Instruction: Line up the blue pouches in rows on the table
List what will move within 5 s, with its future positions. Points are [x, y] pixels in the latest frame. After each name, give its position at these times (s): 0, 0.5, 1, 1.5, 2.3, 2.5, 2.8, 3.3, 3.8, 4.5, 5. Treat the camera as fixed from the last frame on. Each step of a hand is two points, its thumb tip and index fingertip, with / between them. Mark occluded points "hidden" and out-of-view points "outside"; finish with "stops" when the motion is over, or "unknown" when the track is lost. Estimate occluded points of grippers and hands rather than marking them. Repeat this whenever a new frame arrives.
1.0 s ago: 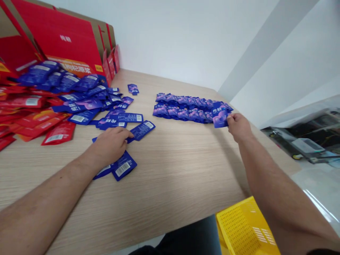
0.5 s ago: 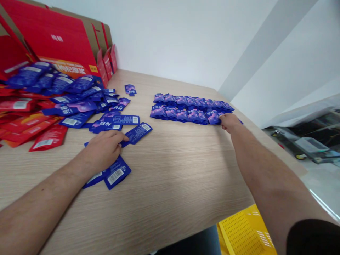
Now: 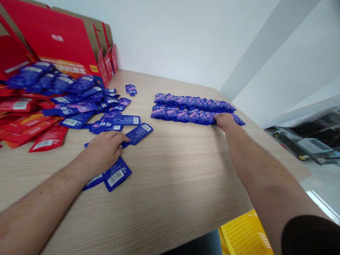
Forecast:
blue pouch: [139, 133] [139, 133] [138, 135] [135, 139] [134, 134] [135, 135] [134, 140] [173, 129] [230, 116] [233, 118] [233, 118]
left hand: [120, 147]/[129, 141] [121, 146]/[130, 141] [127, 148]/[131, 140] [127, 148]/[133, 139] [121, 146]/[131, 133] [121, 149]/[132, 135] [122, 152]/[135, 138] [121, 151]/[132, 135] [123, 150]/[129, 137] stops
right hand: [214, 118]/[213, 121] [215, 118]/[214, 120] [149, 142]/[144, 126] [141, 145]/[137, 131] [151, 136]/[147, 130] [146, 140]/[140, 129] [146, 139]/[142, 135] [184, 130]/[184, 132] [234, 118]/[234, 119] [218, 117]/[220, 118] [217, 119]/[219, 119]

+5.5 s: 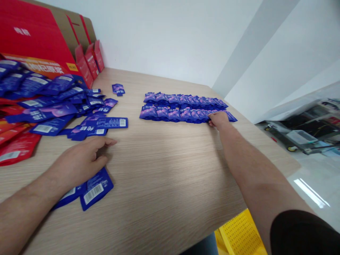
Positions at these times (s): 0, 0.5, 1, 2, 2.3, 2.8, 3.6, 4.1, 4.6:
blue pouch: [96, 189] [96, 189] [97, 189] [119, 142] [113, 142] [108, 154] [115, 155] [199, 120] [221, 115]
left hand: [106, 156]/[114, 143] [106, 154]/[117, 139] [104, 145]/[113, 135] [100, 143]/[106, 124] [99, 135]/[98, 132] [100, 135]/[95, 138] [101, 139]/[97, 142] [101, 140]/[98, 141] [104, 140]/[102, 145]
right hand: [208, 116]/[208, 118] [203, 117]/[202, 115] [109, 196]/[101, 182] [136, 144]/[141, 144] [129, 150]/[138, 147] [129, 157]/[131, 153] [135, 156]/[137, 157] [203, 122]/[208, 125] [228, 118]/[229, 117]

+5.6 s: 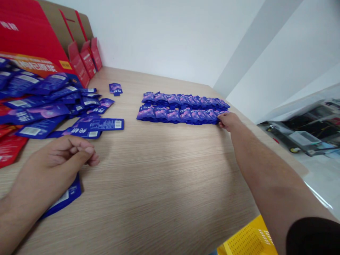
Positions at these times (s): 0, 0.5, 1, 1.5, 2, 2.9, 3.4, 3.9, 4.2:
blue pouch: [62, 198] [62, 198] [62, 198] [70, 198] [66, 211] [51, 180] [82, 186] [103, 177] [185, 132]
left hand: [92, 146]/[91, 152] [94, 149]/[92, 151] [80, 148]/[80, 145] [95, 172]/[89, 148] [110, 175]/[97, 150] [91, 151]/[91, 153] [100, 150]/[102, 151] unknown

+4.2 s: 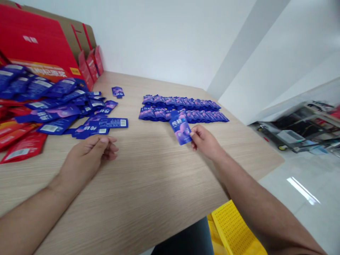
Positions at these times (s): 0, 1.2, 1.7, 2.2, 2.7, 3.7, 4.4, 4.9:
blue pouch: [181, 127] hidden [219, 116] [220, 120] stops
blue pouch: [114, 123] [114, 123] [114, 123] [114, 123] [112, 125] [140, 145] [139, 147] [173, 113]
blue pouch: [89, 126] [89, 126] [89, 126] [89, 126] [89, 126] [92, 122] [69, 124] [119, 145]

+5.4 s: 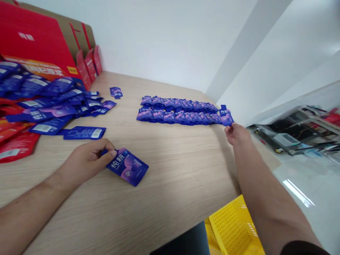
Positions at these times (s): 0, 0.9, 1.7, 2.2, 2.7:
blue pouch: [226, 116] [217, 116] [216, 117] stops
left hand: [119, 151]/[115, 157] [111, 152]/[110, 157] [110, 153]/[109, 156] [110, 152]/[108, 156] [120, 151]/[116, 154]
right hand: [230, 124]/[233, 123] [219, 120]/[221, 119] [218, 121]/[218, 118] unknown

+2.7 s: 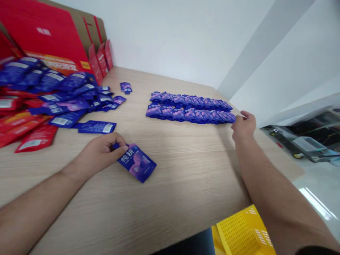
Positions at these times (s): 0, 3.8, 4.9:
blue pouch: [137, 163] [236, 122] hidden
bunch of blue pouches: hidden [64, 107] [74, 105]
left hand: [130, 146]/[126, 149] [123, 145]/[122, 146] [104, 135]/[105, 141]

